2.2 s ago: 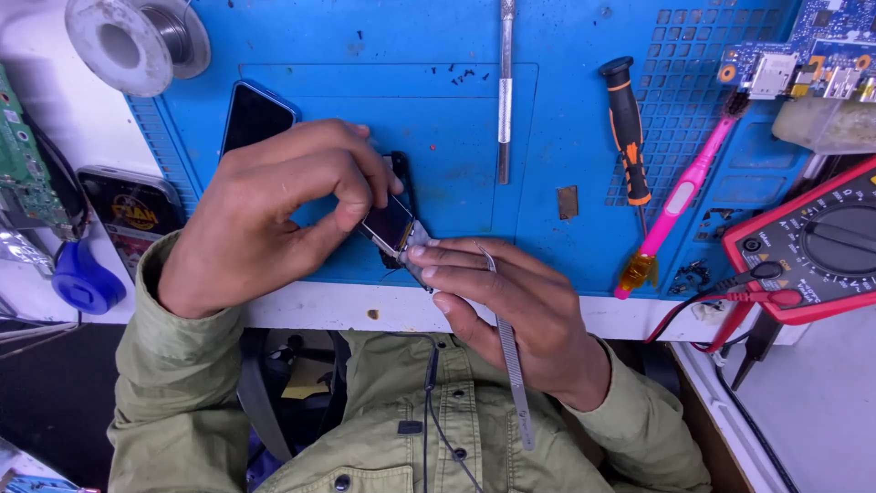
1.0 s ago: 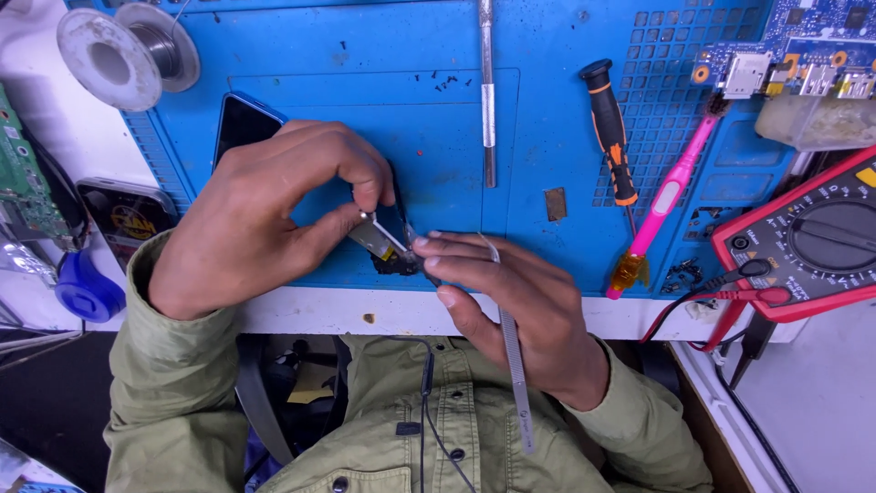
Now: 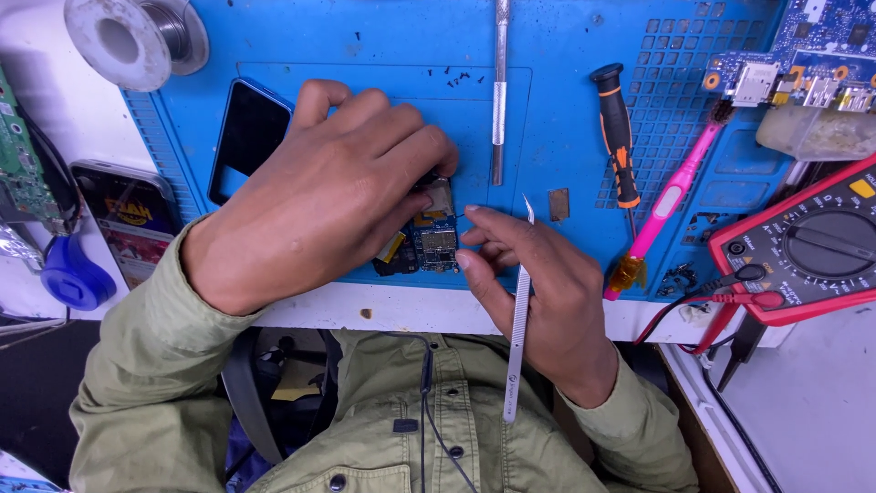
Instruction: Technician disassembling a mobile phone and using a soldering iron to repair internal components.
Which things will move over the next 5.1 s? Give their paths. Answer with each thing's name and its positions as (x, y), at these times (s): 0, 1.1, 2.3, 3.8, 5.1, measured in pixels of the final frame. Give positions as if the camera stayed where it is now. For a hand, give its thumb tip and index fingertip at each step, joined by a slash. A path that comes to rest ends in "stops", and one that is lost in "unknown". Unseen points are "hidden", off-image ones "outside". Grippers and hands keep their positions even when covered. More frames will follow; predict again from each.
curved metal tweezers: (520, 312) (461, 285) (451, 264) (660, 454) (569, 217)
phone circuit board with screen: (437, 226) (424, 239) (426, 237) (407, 260) (407, 260)
silver phone battery: (390, 246) (390, 246) (390, 246) (390, 246) (373, 248)
left hand: (439, 190)/(442, 178) (408, 189)/(415, 198) (426, 189)/(432, 184) (417, 173)/(403, 166) (334, 246)/(342, 253)
right hand: (463, 260)/(472, 214) (434, 216)/(446, 202) (443, 223)/(449, 209) (588, 386)/(531, 342) (538, 278)/(590, 301)

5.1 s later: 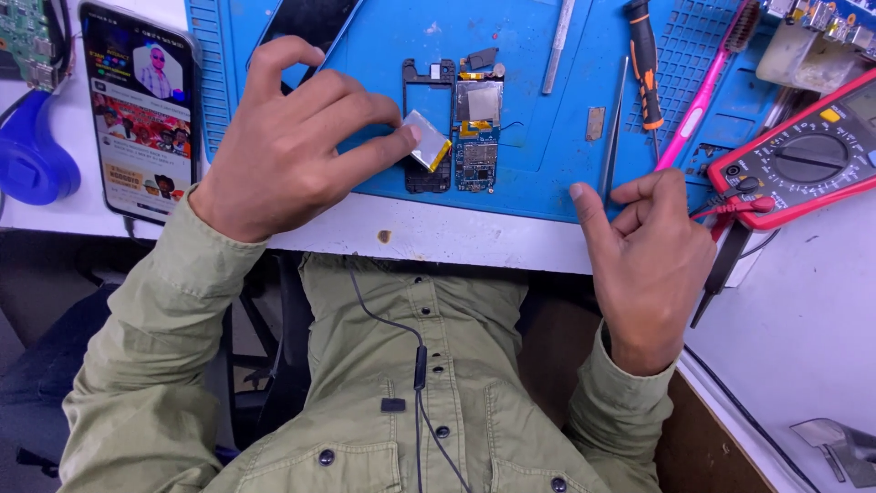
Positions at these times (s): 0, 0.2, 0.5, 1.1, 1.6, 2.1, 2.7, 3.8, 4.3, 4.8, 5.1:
silver phone battery: (426, 141) (435, 146) (453, 137) (485, 120) (485, 110) (477, 103) stops
left hand: (399, 122)/(408, 127) (416, 117)/(421, 128) (482, 99)/(457, 123) (497, 79)/(489, 88) (504, 89)/(502, 88) (477, 116)/(487, 34) (472, 139)/(479, 38) (471, 119)/(486, 53) (465, 119)/(481, 63) (466, 116)/(479, 68) (478, 123)/(485, 76)
right hand: (578, 185)/(625, 205) (568, 180)/(617, 205) (523, 168)/(551, 181) (492, 137)/(510, 132) (493, 128)/(510, 129) (493, 131)/(504, 99) (483, 131)/(504, 98) (493, 126)/(503, 95) (488, 119)/(500, 96) (491, 126)/(501, 99) (512, 129)/(505, 99)

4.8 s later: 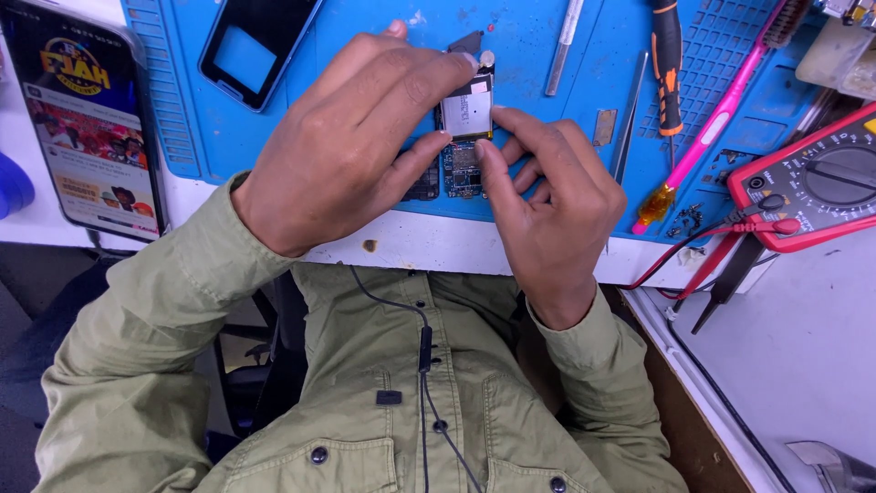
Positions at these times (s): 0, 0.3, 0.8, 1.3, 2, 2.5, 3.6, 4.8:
silver phone battery: (467, 110) (472, 108) (478, 111) (481, 106) (484, 104) (474, 100) (476, 89) (475, 90)
left hand: (455, 127)/(470, 76) (470, 135)/(477, 84) (483, 112)/(488, 69) (489, 111)/(489, 67) (492, 120)/(499, 67) (482, 156)/(453, 42) (463, 149)/(445, 72) (449, 142)/(469, 89)
right hand: (484, 140)/(495, 111) (508, 141)/(500, 111) (491, 147)/(507, 111) (498, 145)/(507, 112) (498, 145)/(506, 114) (500, 144)/(500, 101) (486, 142)/(497, 94) (521, 140)/(500, 97)

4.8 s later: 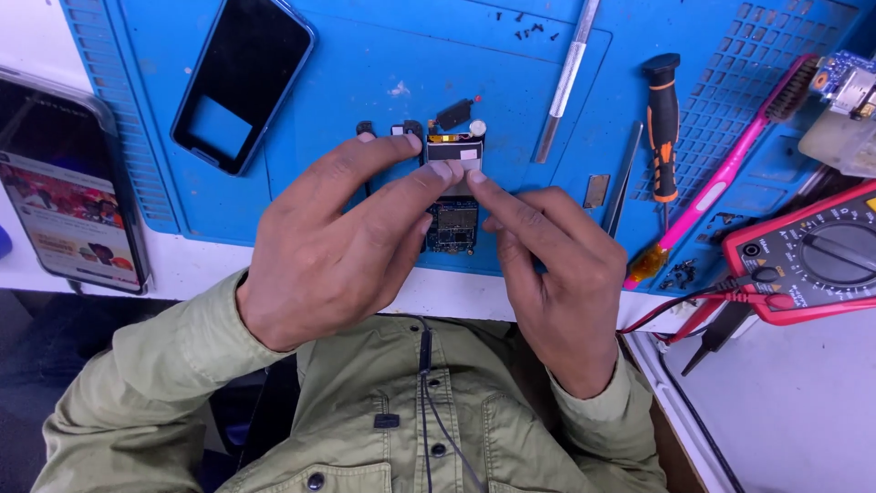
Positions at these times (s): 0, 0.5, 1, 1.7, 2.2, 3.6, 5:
black plastic phone midframe: (390, 171) (390, 171) (390, 171) (390, 171) (390, 171) (419, 205) (457, 192)
left hand: (428, 216)/(446, 171) (415, 201)/(447, 166) (419, 209)/(444, 169) (432, 218)/(438, 167) (332, 220)/(281, 162) (433, 282)/(375, 216) (481, 275)/(468, 204)
right hand: (503, 215)/(480, 176) (537, 212)/(510, 173) (512, 206)/(513, 182) (504, 200)/(503, 190) (495, 207)/(501, 199) (480, 216)/(488, 207) (495, 209)/(500, 208)

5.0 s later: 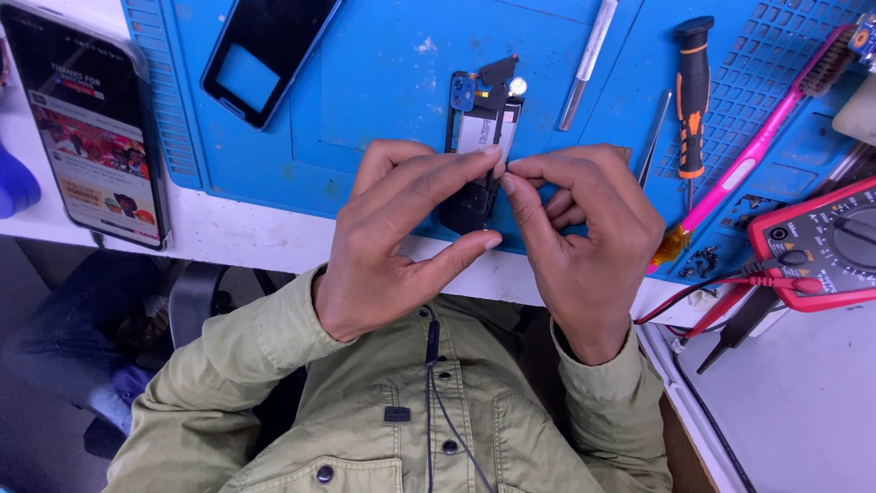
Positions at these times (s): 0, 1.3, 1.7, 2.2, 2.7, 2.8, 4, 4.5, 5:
black plastic phone midframe: (475, 153) (469, 154) (457, 153) (450, 153) (447, 151) (447, 151) (446, 151) (439, 150) (427, 150)
left hand: (494, 240)/(486, 162) (492, 244)/(473, 158) (470, 236)/(450, 151) (460, 237)/(432, 146) (457, 235)/(422, 145) (456, 236)/(421, 145) (458, 237)/(423, 142) (444, 228)/(407, 143) (436, 214)/(387, 132)
right hand: (513, 172)/(517, 170) (522, 171)/(524, 164) (527, 165)/(529, 157) (537, 162)/(533, 162) (540, 159)/(537, 162) (538, 161)/(539, 162) (541, 157)/(537, 164) (532, 160)/(534, 165) (531, 163)/(530, 166)

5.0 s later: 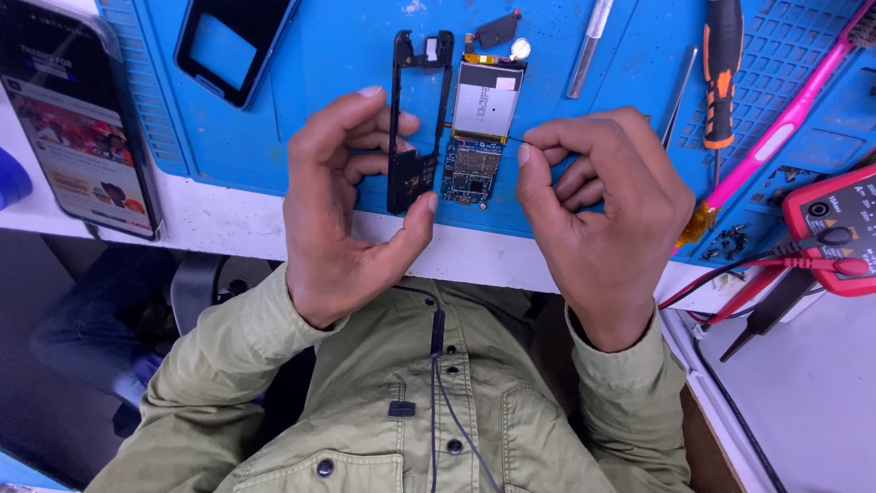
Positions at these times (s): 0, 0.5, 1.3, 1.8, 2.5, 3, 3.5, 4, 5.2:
curved metal tweezers: (676, 99) (676, 99) (676, 99) (676, 99) (676, 99) (676, 99) (646, 168) (763, 329) (546, 236)
black plastic phone midframe: (418, 123) (413, 132) (408, 144) (408, 143) (405, 147) (408, 149) (398, 145) (402, 121) (418, 112)
left hand: (431, 195)/(372, 104) (411, 175)/(382, 125) (399, 180)/(390, 147) (399, 180)/(391, 145) (400, 187)/(399, 166) (399, 198)/(399, 165) (395, 187)/(394, 166) (406, 174)/(424, 154) (435, 171)/(450, 143)
right hand: (535, 136)/(534, 139) (532, 146)/(531, 152) (526, 157)/(524, 168) (527, 155)/(524, 164) (516, 162)/(522, 172) (528, 203)/(534, 177) (618, 190)/(654, 199) (770, 376)/(822, 389) (530, 234)/(541, 203)

